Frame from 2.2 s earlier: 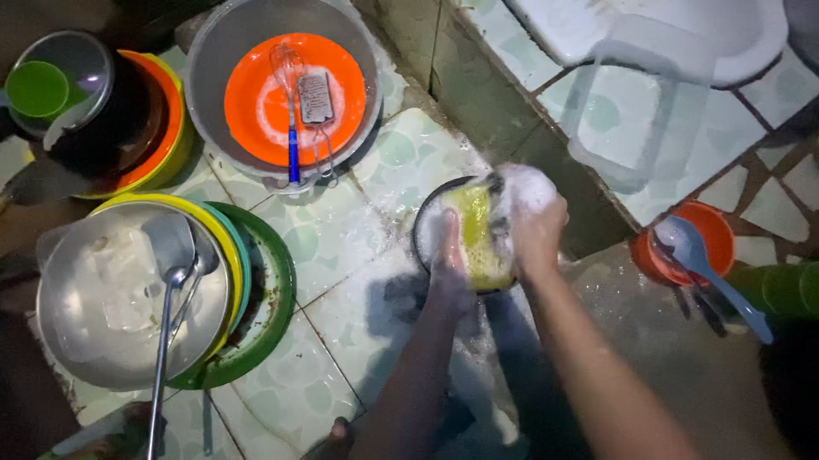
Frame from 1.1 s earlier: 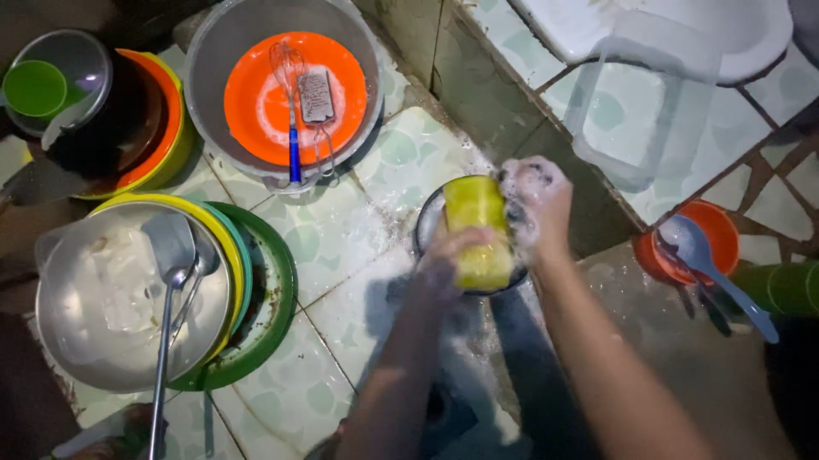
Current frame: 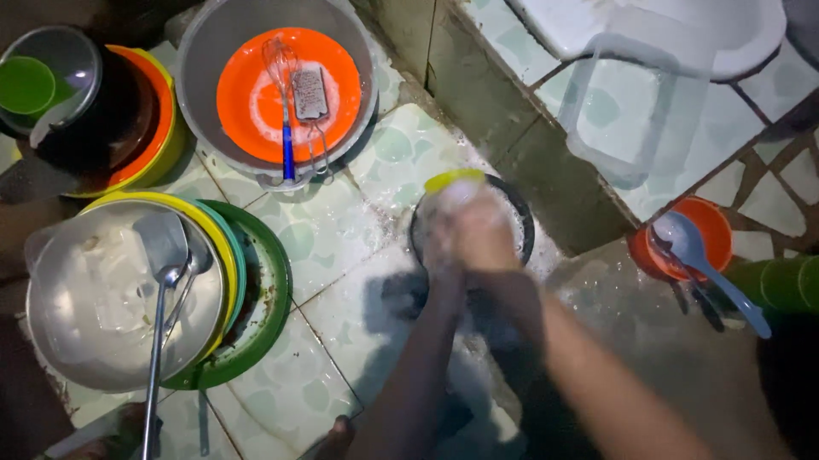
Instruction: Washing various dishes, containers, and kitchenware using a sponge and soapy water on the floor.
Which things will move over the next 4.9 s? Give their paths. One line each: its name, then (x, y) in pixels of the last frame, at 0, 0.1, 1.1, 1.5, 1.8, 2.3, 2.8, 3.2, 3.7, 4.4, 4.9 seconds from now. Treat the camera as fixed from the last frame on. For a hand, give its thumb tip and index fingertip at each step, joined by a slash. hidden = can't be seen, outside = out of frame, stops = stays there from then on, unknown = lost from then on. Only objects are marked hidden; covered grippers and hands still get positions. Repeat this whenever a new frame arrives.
yellow plastic cup: (453, 187) (473, 215) (467, 234) (412, 208) (436, 214) (559, 239) (579, 172) (591, 131) (582, 206) hidden hidden
dark soapy sponge: (461, 204) (499, 160) (489, 175) (455, 230) (504, 215) (487, 232) (487, 232) (487, 232) (479, 231) (473, 230) (439, 232)
white plastic rice paddle: (54, 119) (54, 119) (54, 119) (54, 119) (54, 119) (54, 119) (54, 119) (54, 119) (54, 119) (54, 119) outside
left hand: (467, 213)/(466, 207) (463, 211)/(464, 205) (494, 247)/(472, 208) (399, 205)/(428, 190) (452, 212)/(441, 204) (576, 275)/(520, 208) (515, 280)/(480, 219) (429, 244)/(364, 196) (367, 206)/(305, 166) (160, 135)/(97, 102) (76, 111)/(84, 113)
right hand: (445, 223)/(451, 208) (479, 167)/(482, 160) (478, 160)/(492, 174) (439, 213)/(439, 199) (503, 161)/(494, 197) (586, 218)/(561, 195) unknown

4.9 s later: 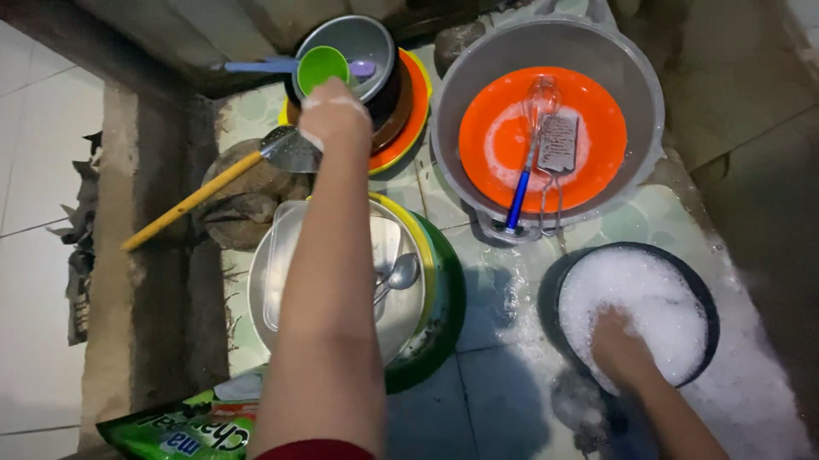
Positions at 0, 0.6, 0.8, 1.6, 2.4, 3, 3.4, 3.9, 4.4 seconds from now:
dark soapy sponge: (621, 293) (573, 283) (557, 280) (575, 270) (555, 267) (541, 273) (580, 271) (637, 234) (650, 208)
white plastic rice paddle: (335, 92) (401, 69) (548, 185) (583, 301) (555, 298) (553, 295) (567, 274) (599, 258) (614, 238)
left hand: (340, 98)/(342, 100) (388, 134)/(397, 138) (506, 219)/(502, 229) (557, 344)/(556, 336) (532, 308)/(521, 300) (527, 316)/(522, 307) (539, 274)/(525, 273) (589, 266)/(558, 248) (554, 260)/(555, 252)
right hand: (607, 343)/(602, 316) (572, 295)/(566, 274) (584, 308)/(587, 265) (565, 275)/(602, 244) (565, 300)/(577, 252) (557, 298)/(566, 253) (571, 283)/(569, 261) (624, 253)/(669, 199) (630, 217)/(669, 184)

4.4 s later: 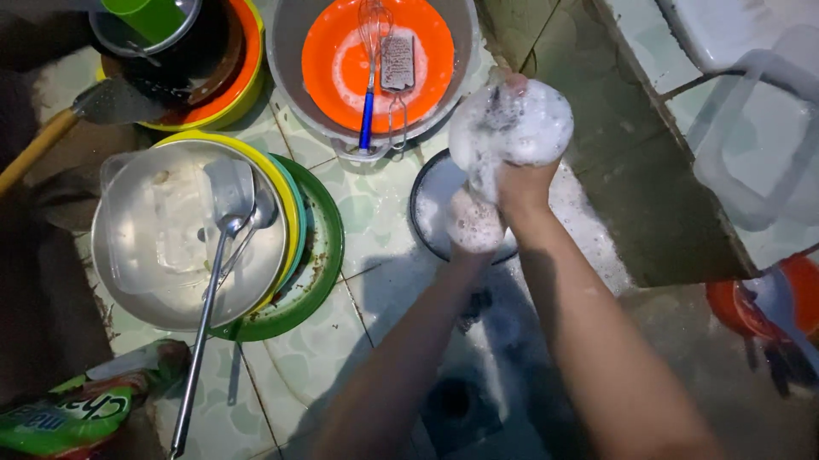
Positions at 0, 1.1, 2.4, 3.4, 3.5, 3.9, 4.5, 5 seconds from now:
dark soapy sponge: (512, 121) (485, 208) (453, 173) (478, 175) (472, 154) (467, 174) (470, 177) (449, 221)
white plastic rice paddle: (486, 153) (340, 86) stops
clear rectangular plastic container: (166, 220) (169, 228) (428, 173) (475, 225) (484, 202) (478, 188) (471, 186) (466, 175)
left hand: (444, 185)/(449, 180) (227, 185)/(178, 188) (370, 145)/(401, 133) (416, 180)/(455, 163) (422, 184)/(452, 175) (422, 183)/(465, 171) (416, 185)/(468, 185) (414, 150)/(451, 159)
right hand: (485, 126)/(512, 89) (480, 245)/(461, 211) (465, 205)/(482, 168) (450, 160)/(460, 159) (443, 169)/(459, 162) (445, 239)/(438, 219) (432, 229)/(439, 222) (432, 248)/(427, 219)

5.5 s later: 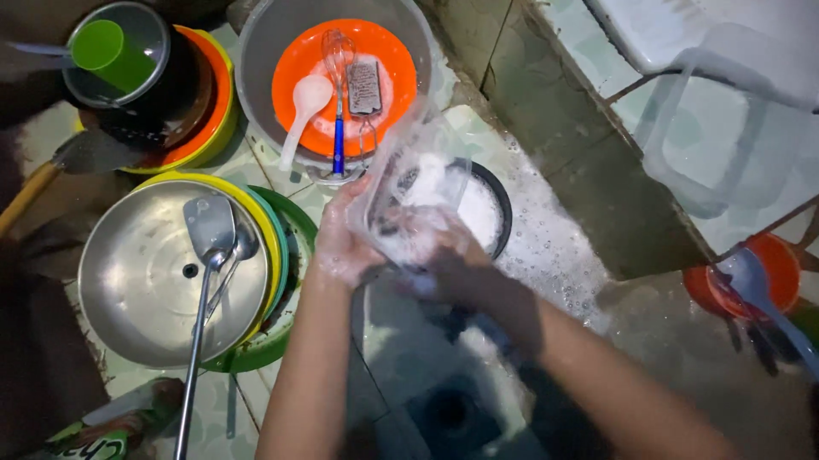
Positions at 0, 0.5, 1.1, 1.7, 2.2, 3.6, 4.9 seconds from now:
dark soapy sponge: (403, 230) (414, 197) (409, 222) (417, 227) (419, 206) (440, 227) (401, 222)
clear rectangular plastic container: (412, 185) (389, 147) (426, 160) (435, 182) (390, 153) (356, 170) (403, 178)
left hand: (365, 180)/(407, 180) (366, 199)/(416, 189) (365, 184)/(410, 175) (376, 189)/(407, 183) (368, 205)/(418, 206) (312, 183)/(345, 164) (358, 198)/(403, 194)
right hand: (401, 255)/(398, 229) (380, 211)/(383, 185) (402, 250)/(397, 225) (433, 242)/(411, 218) (393, 227)/(399, 201) (442, 234)/(436, 225) (388, 249)/(405, 247)

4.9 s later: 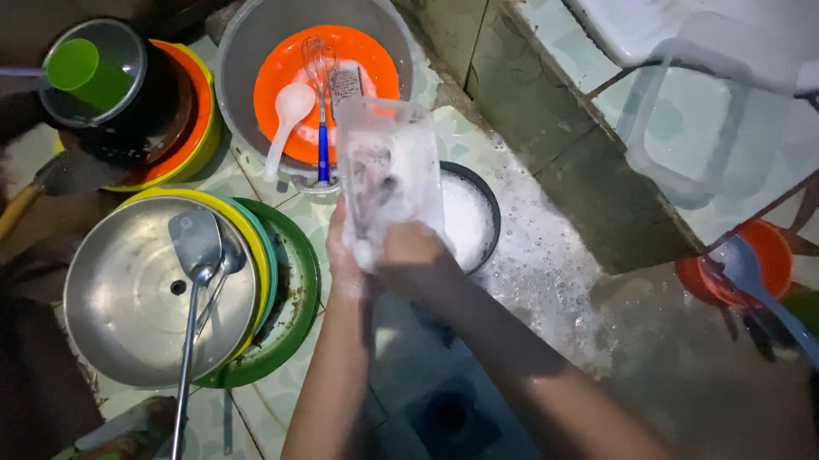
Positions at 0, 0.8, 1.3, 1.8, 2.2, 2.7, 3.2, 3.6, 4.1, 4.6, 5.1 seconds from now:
dark soapy sponge: (390, 224) (386, 235) (411, 150) (400, 194) (398, 150) (393, 205) (408, 153) (398, 199) (404, 128) (396, 198) (491, 146)
clear rectangular plastic container: (390, 179) (394, 169) (430, 175) (403, 161) (414, 168) (396, 161) (416, 169) (387, 160) (414, 154) (363, 151) (386, 143)
left hand: (345, 202)/(391, 195) (338, 173)/(377, 159) (376, 183)/(417, 176) (352, 182)/(388, 170) (366, 185)/(408, 173) (343, 189)/(374, 157) (367, 192)/(397, 175) (345, 192)/(381, 176) (356, 188)/(388, 170) (327, 153)/(389, 148) (304, 148)/(335, 126)
right hand: (378, 252)/(396, 249) (363, 273)/(369, 231) (371, 183)/(376, 173) (367, 211)/(368, 192) (371, 159)/(380, 141) (377, 222)/(381, 215) (390, 183)/(396, 147) (380, 221)/(405, 214) (391, 181)/(396, 129) (383, 224)/(376, 193) (478, 121)/(455, 127)

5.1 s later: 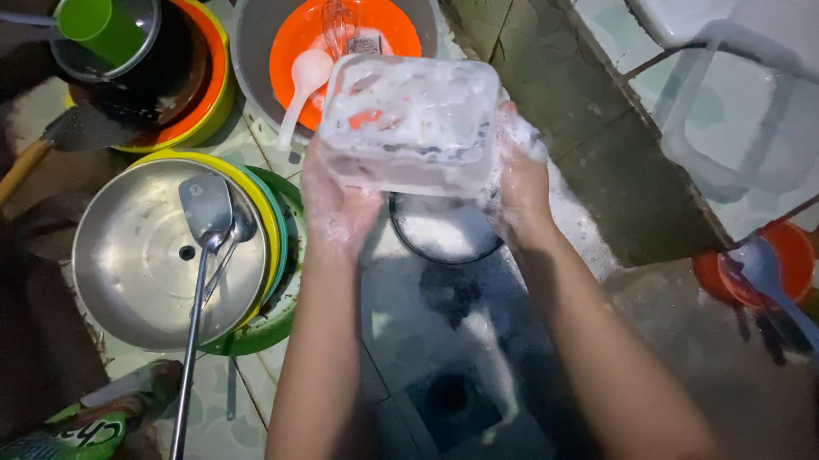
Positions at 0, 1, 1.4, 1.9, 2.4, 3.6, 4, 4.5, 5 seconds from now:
dark soapy sponge: (518, 134) (456, 230) (472, 229) (463, 209) (450, 180) (482, 145) (453, 195) (465, 190) (457, 152)
clear rectangular plastic container: (409, 125) (291, 79) (293, 65) stops
long-handled steel spatula: (202, 267) (202, 267) (203, 291) (242, 160) (419, 234) (424, 213) (406, 197) (390, 226) (386, 240)
left hand: (323, 127)/(356, 105) (314, 141)/(314, 105) (232, 258)/(193, 256) (261, 155)/(274, 179) (433, 221)/(430, 220) (441, 222)/(434, 215) (414, 197)/(407, 192) (410, 216)/(406, 195) (426, 217)/(420, 225)
right hand: (506, 107)/(481, 112) (453, 255)/(446, 219) (457, 260)/(457, 228) (455, 226)/(455, 210) (442, 191)/(457, 156) (485, 132)/(484, 126) (445, 219)/(449, 206) (455, 193)/(464, 165) (446, 177)/(446, 145)

